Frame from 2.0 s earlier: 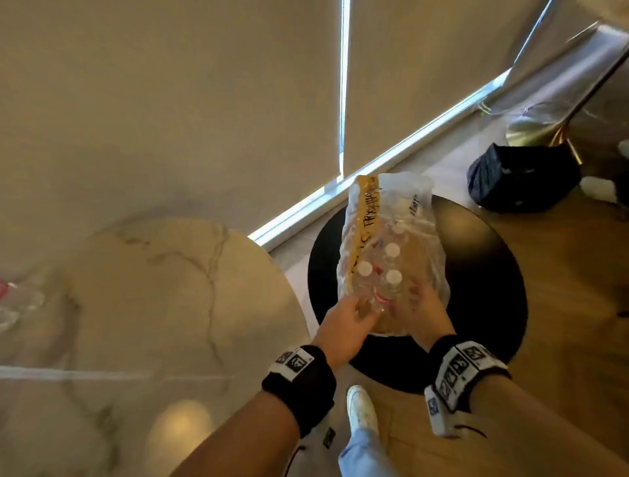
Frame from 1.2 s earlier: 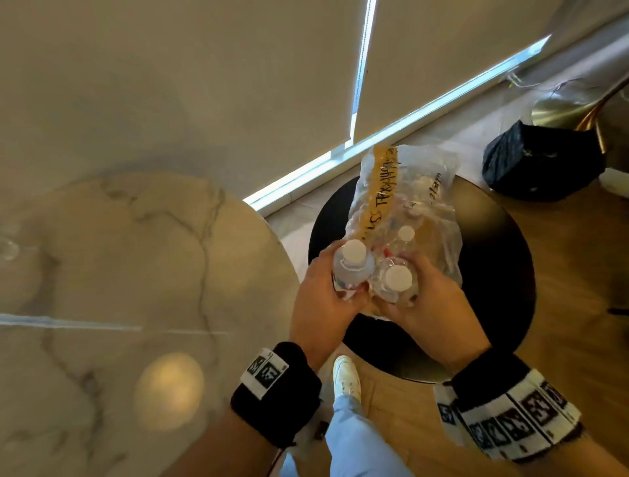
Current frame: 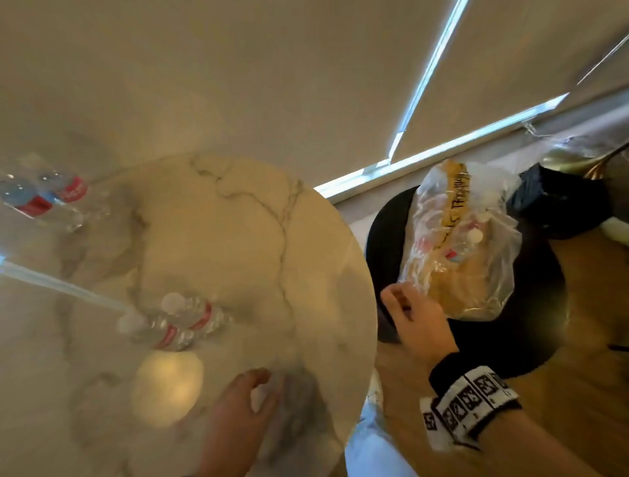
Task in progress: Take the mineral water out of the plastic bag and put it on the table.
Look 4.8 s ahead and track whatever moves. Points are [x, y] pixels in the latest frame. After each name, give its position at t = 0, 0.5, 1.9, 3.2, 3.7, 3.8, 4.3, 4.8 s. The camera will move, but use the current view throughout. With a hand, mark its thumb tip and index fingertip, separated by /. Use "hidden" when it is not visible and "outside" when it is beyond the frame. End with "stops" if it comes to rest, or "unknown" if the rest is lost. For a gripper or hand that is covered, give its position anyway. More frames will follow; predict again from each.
small clear water bottle: hidden [442, 257] [156, 377] hidden hidden hidden [157, 369] [157, 369]
small clear water bottle: [464, 246] [464, 248] [206, 352] hidden [204, 346] stops
small clear water bottle: hidden hidden hidden [446, 230] [458, 241] [457, 247] [379, 290] [179, 415]
small clear water bottle: hidden hidden hidden [467, 240] [474, 258] [478, 262] [430, 301] [237, 366]
left hand: [279, 392]/[274, 376] [456, 273]/[437, 258] [184, 381]/[158, 358] [463, 223]/[454, 219] [469, 246]/[460, 224] [466, 256]/[454, 231] [409, 299]/[373, 260] [207, 406]/[169, 392]
right hand: [384, 295]/[383, 295] [450, 253]/[467, 242] [194, 382]/[205, 334] [464, 243]/[465, 232] [470, 273]/[471, 245] [475, 277]/[474, 248] [425, 334]/[425, 294] [217, 403]/[227, 350]

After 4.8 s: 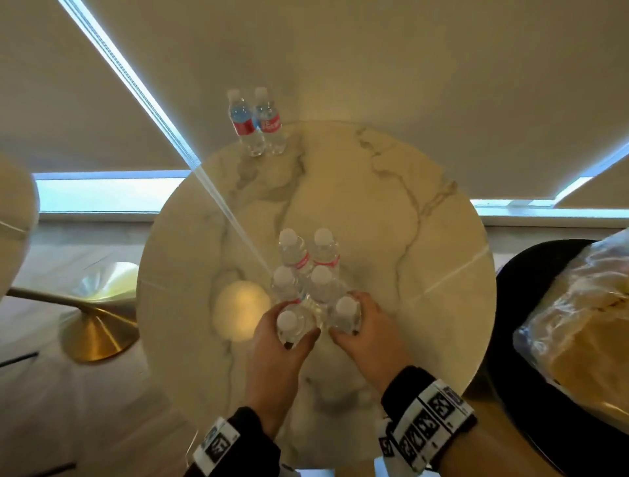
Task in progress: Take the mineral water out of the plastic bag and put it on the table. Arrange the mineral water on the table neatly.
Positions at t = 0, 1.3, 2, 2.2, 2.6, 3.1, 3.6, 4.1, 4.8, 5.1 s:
small clear water bottle: [294, 252] [294, 252] [294, 252] [294, 252] [294, 252] [294, 252] [294, 252] [292, 249] [292, 135] [292, 125]
small clear water bottle: [325, 252] [325, 252] [325, 252] [325, 252] [325, 252] [325, 252] [325, 252] [323, 250] [316, 130] [311, 120]
small clear water bottle: [294, 324] hidden hidden hidden [303, 311] stops
small clear water bottle: hidden outside outside outside [584, 277] [408, 277] stops
small clear water bottle: hidden outside outside outside outside [451, 278] [444, 277] stops
left hand: [318, 329]/[294, 302] outside outside outside [618, 306]/[589, 281] [436, 293]/[403, 275] [419, 346]/[395, 313] [293, 249]/[304, 228] [284, 116]/[301, 109] [285, 101]/[298, 94]
right hand: [325, 332]/[342, 297] outside outside outside outside [432, 294]/[445, 269] [430, 259]/[439, 237] [309, 244]/[316, 227] [322, 111]/[312, 110] [314, 100]/[307, 94]

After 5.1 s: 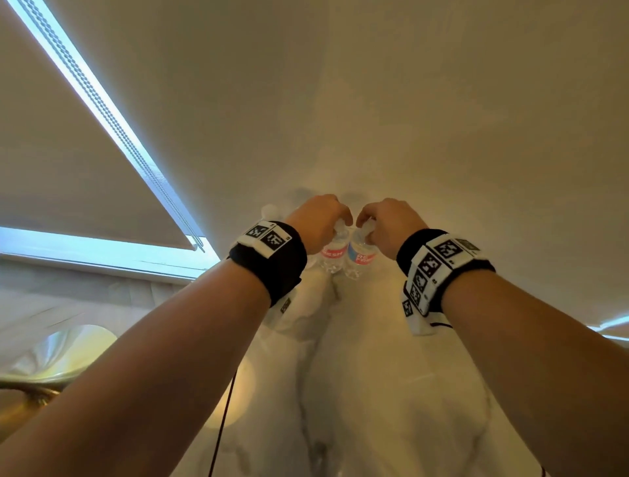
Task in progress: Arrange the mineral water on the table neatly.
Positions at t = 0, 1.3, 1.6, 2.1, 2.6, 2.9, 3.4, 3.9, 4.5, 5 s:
small clear water bottle: hidden outside [279, 349] [271, 266] [271, 261] stops
small clear water bottle: hidden outside [325, 350] [303, 263] stops
small clear water bottle: outside outside outside outside outside outside [344, 474] [336, 283] [335, 272] [335, 272]
small clear water bottle: outside outside outside outside outside outside [386, 450] [366, 272] stops
left hand: [332, 228]/[349, 220] outside [277, 343]/[282, 320] [272, 246]/[272, 234] [298, 383]/[295, 346] outside outside/[359, 452] [344, 272]/[345, 254] [399, 361]/[388, 316] outside
right hand: [371, 235]/[361, 224] outside [322, 349]/[324, 341] [299, 251]/[299, 239] [340, 433]/[354, 406] outside [388, 461]/[381, 438] [371, 260]/[364, 253] [464, 385]/[477, 353] outside

